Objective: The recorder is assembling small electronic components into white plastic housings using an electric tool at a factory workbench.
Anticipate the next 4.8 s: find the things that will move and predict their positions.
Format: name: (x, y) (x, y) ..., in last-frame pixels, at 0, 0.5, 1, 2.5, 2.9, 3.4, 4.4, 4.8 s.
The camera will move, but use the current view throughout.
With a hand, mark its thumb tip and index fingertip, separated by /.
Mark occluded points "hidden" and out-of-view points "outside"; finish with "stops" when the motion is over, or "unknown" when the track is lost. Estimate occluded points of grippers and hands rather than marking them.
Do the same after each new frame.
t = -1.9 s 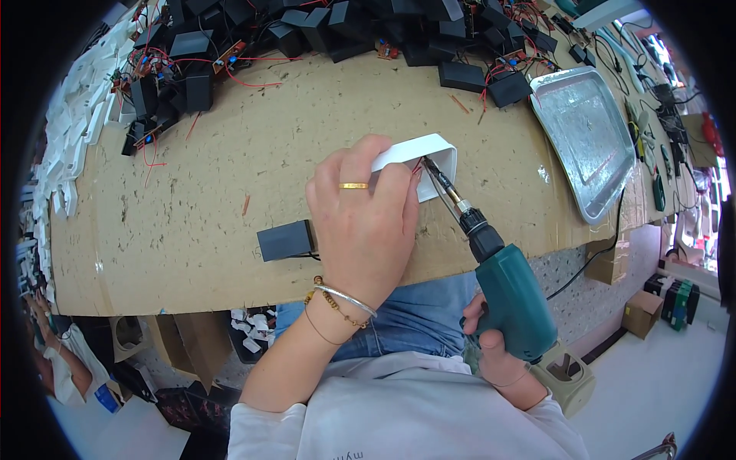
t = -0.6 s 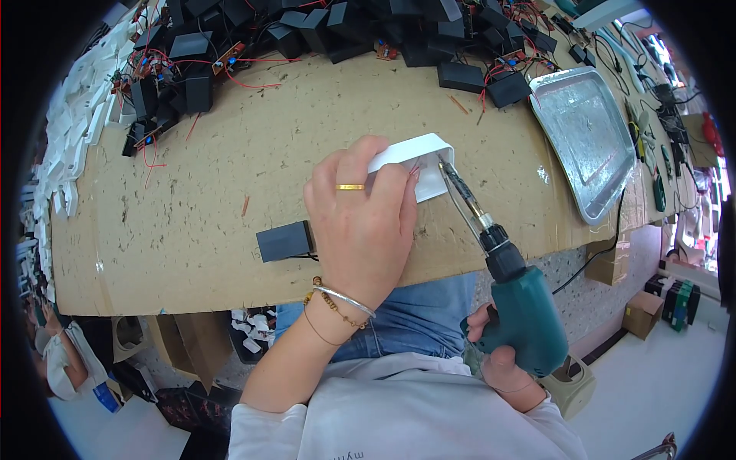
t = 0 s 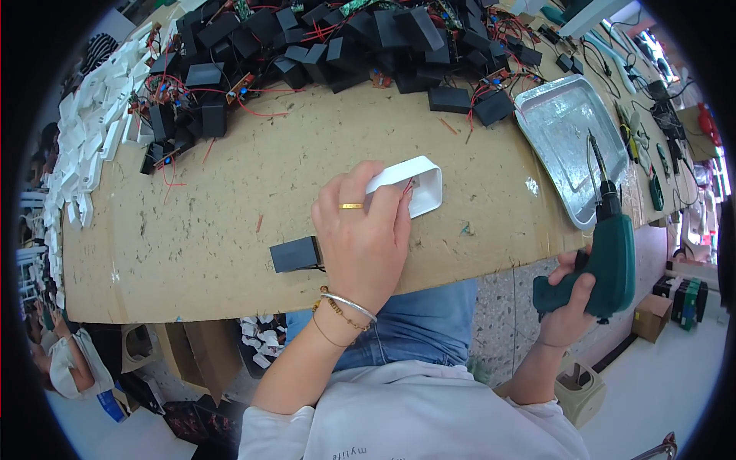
green soldering gun: (609, 255) (609, 250) (608, 248) (592, 199) (604, 225) (596, 207) (593, 234) (565, 248)
white plastic housing: (406, 187) (394, 191) (383, 185) hidden hidden hidden hidden hidden
black capacitor with wired circuit board: (296, 254) (288, 255) (279, 253) hidden hidden hidden hidden hidden
white plastic housing: hidden hidden hidden (95, 156) (128, 130) (166, 194) (316, 166) (316, 166)
black capacitor with wired circuit board: hidden hidden hidden hidden hidden hidden (183, 75) (246, 292)
left hand: (403, 199)/(397, 192) (401, 228)/(383, 178) (379, 222)/(345, 157) (123, 172)/(116, 170) (141, 134)/(116, 135) (183, 216)/(159, 157) (209, 83)/(227, 73) (263, 152)/(281, 166)
right hand: (589, 275)/(587, 243) (588, 266)/(587, 240) (589, 267)/(585, 241) (577, 232)/(567, 224) (582, 243)/(574, 244) (573, 223)/(562, 224) (561, 258)/(564, 228) (498, 269)/(518, 234)

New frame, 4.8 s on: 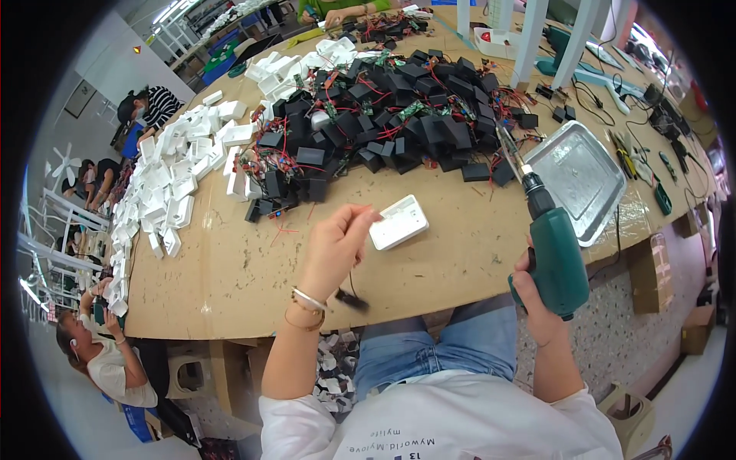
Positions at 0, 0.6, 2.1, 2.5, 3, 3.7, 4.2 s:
green soldering gun: (555, 253) (508, 286) (558, 287) (558, 288) (574, 288) stops
white plastic housing: (398, 223) (398, 223) (449, 235) (449, 234) (442, 229) stops
black capacitor with wired circuit board: (351, 301) (467, 310) (361, 263) (364, 263) (362, 256) (371, 259) (370, 257)
left hand: (369, 212)/(377, 222) (468, 293)/(467, 296) (450, 258)/(442, 256) (448, 250)/(443, 248) (439, 250)/(435, 250) (460, 287)/(455, 281) (450, 237)/(444, 232)
right hand: (514, 274)/(524, 251) (476, 300)/(494, 269) (509, 294)/(525, 277) (510, 293)/(526, 278) (523, 297)/(541, 270) stops

